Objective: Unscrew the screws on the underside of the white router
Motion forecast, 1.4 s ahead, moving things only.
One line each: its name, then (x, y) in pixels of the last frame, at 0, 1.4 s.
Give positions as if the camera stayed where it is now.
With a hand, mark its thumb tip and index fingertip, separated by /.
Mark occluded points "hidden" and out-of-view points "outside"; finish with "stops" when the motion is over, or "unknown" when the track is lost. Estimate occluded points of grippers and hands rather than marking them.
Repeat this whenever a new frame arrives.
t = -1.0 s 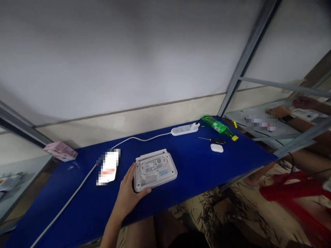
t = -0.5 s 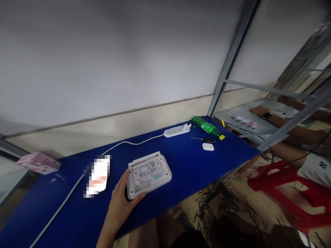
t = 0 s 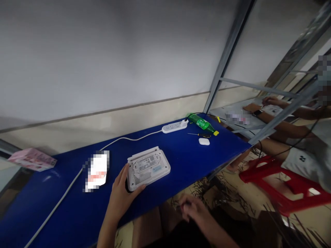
right hand: (177, 231)/(180, 231) (166, 164)/(164, 160)

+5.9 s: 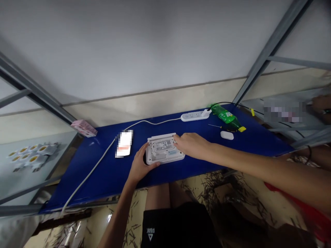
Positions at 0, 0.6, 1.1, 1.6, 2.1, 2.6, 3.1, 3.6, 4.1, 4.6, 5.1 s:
right hand: (178, 145)/(176, 145) (180, 144)/(179, 147) (180, 145)/(179, 146) (178, 144)/(178, 145) (180, 145)/(177, 145) (178, 144)/(177, 145) (178, 144)/(178, 145) (180, 141)/(175, 140) (180, 140)/(175, 138) (181, 142)/(177, 141) (182, 144)/(178, 144)

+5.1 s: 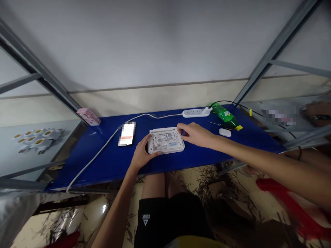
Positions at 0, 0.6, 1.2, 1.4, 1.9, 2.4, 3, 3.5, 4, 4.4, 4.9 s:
small dark-handled screwdriver: (183, 132) (180, 137) (180, 137) (180, 138) (181, 136) (181, 136) (181, 133) hidden hidden hidden hidden

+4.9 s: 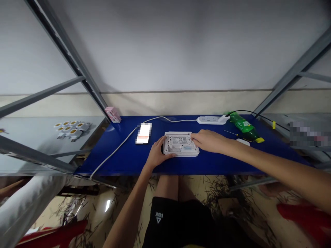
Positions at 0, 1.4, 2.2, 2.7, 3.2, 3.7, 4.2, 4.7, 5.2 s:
small dark-handled screwdriver: hidden hidden hidden (195, 140) (196, 141) (194, 141) (192, 141) (196, 141) (201, 134)
right hand: (194, 141)/(194, 144) (194, 142)/(193, 144) (195, 142)/(195, 146) (196, 142)/(195, 144) (197, 144)/(195, 145) (194, 142)/(193, 144) (194, 144)/(188, 140) (198, 144)/(190, 140) (200, 140)/(195, 134)

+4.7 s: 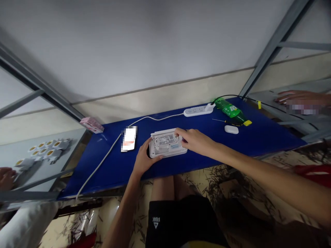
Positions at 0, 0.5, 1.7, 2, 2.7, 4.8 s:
small dark-handled screwdriver: (182, 138) (185, 130) (194, 122) (202, 120) (202, 118) hidden
left hand: (160, 155)/(152, 138) (160, 155)/(152, 138) (149, 145)/(154, 151) (180, 126)/(181, 131) (147, 141)/(149, 137) (161, 157)/(154, 143)
right hand: (184, 141)/(175, 138) (184, 137)/(179, 132) (188, 119)/(197, 114) (200, 116)/(207, 115) (198, 116)/(205, 114) unknown

